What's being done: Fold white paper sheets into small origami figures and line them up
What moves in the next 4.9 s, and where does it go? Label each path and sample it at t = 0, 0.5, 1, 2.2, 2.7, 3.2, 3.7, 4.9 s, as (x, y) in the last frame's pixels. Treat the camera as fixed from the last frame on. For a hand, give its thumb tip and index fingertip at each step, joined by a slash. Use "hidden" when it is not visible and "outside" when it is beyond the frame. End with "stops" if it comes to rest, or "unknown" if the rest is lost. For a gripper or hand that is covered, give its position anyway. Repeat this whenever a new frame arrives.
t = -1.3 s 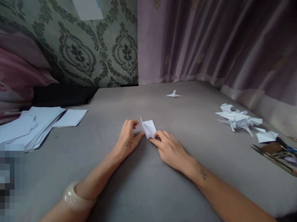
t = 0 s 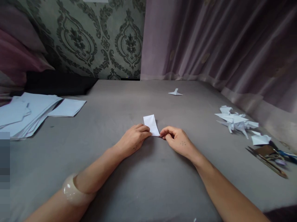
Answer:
left hand: (147, 135)/(154, 137) (148, 138)/(157, 136) (144, 134)/(147, 138) (141, 127)/(146, 117) (146, 133)/(149, 136) (150, 134)/(149, 137) (151, 134)/(149, 136) (142, 126)/(146, 131)
right hand: (167, 135)/(160, 136) (166, 138)/(155, 136) (152, 144)/(149, 137) (157, 130)/(153, 129) (160, 134)/(153, 132) (159, 135)/(157, 136) (159, 133)/(159, 134) (163, 140)/(152, 137)

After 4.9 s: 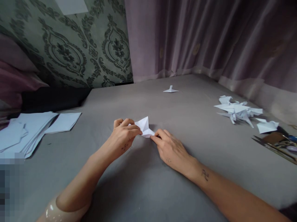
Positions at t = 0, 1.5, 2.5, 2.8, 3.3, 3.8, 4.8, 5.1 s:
left hand: (137, 131)/(143, 136) (141, 140)/(149, 140) (144, 141)/(156, 137) (144, 142)/(157, 137) (140, 140)/(146, 142) (139, 139)/(146, 142) (140, 136)/(141, 141) (141, 139)/(143, 142)
right hand: (160, 142)/(150, 140) (167, 137)/(159, 140) (165, 135)/(158, 136) (164, 136)/(155, 136) (152, 145)/(147, 139) (159, 140)/(156, 141) (158, 135)/(151, 132) (155, 137)/(150, 137)

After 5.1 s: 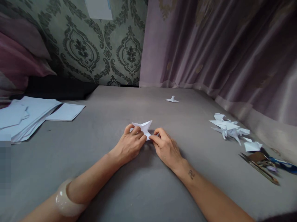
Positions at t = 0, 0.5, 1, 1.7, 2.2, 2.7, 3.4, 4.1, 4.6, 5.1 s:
left hand: (141, 139)/(142, 142) (143, 136)/(143, 137) (140, 136)/(144, 130) (135, 137)/(143, 131) (135, 137)/(140, 135) (142, 134)/(140, 132) (143, 139)/(149, 140) (142, 141)/(150, 146) (141, 139)/(147, 142) (142, 140)/(148, 142)
right hand: (155, 139)/(149, 139) (154, 138)/(152, 140) (156, 140)/(149, 142) (155, 143)/(146, 139) (155, 143)/(148, 140) (153, 144)/(146, 140) (160, 145)/(149, 143) (157, 143)/(149, 137) (156, 144)/(150, 139) (155, 145)/(148, 139)

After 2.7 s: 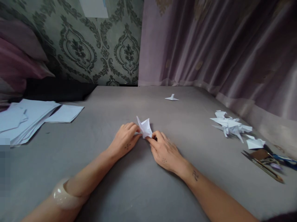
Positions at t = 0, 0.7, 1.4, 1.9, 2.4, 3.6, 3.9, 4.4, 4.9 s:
left hand: (141, 134)/(140, 132) (143, 139)/(149, 140) (142, 141)/(149, 146) (140, 140)/(146, 142) (142, 140)/(148, 142) (139, 138)/(145, 138) (143, 138)/(145, 132) (146, 142)/(143, 144) (147, 139)/(143, 143)
right hand: (153, 144)/(146, 140) (159, 145)/(149, 143) (157, 143)/(148, 137) (156, 144)/(150, 139) (155, 145)/(148, 139) (153, 136)/(152, 137) (157, 135)/(152, 137) (154, 140)/(153, 141) (155, 138)/(154, 140)

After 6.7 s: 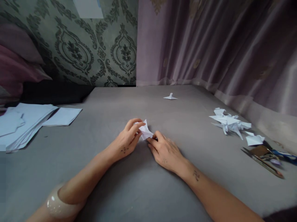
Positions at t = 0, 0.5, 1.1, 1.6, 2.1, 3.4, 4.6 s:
left hand: (139, 133)/(145, 127) (141, 139)/(145, 139) (142, 141)/(147, 144) (143, 142)/(150, 140) (142, 144)/(151, 141) (146, 144)/(154, 141) (139, 134)/(143, 133)
right hand: (151, 144)/(146, 140) (150, 147)/(147, 143) (158, 140)/(153, 141) (156, 135)/(154, 135) (158, 136)/(155, 134) (159, 132)/(156, 131) (153, 141)/(146, 135)

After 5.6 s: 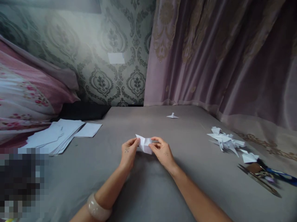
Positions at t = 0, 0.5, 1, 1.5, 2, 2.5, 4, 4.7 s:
folded white origami paper: (145, 145) (144, 146) (148, 144) (148, 146) (148, 147) (151, 145) (149, 139) (150, 142)
left hand: (141, 138)/(142, 139) (140, 138)/(137, 136) (146, 142)/(145, 140) (146, 144)/(148, 144) stops
right hand: (150, 144)/(151, 140) (146, 149)/(146, 141) (152, 144)/(150, 141) (153, 144)/(149, 142) (152, 145)/(149, 143) (153, 144)/(150, 144) (153, 145)/(150, 142) (150, 147)/(148, 144)

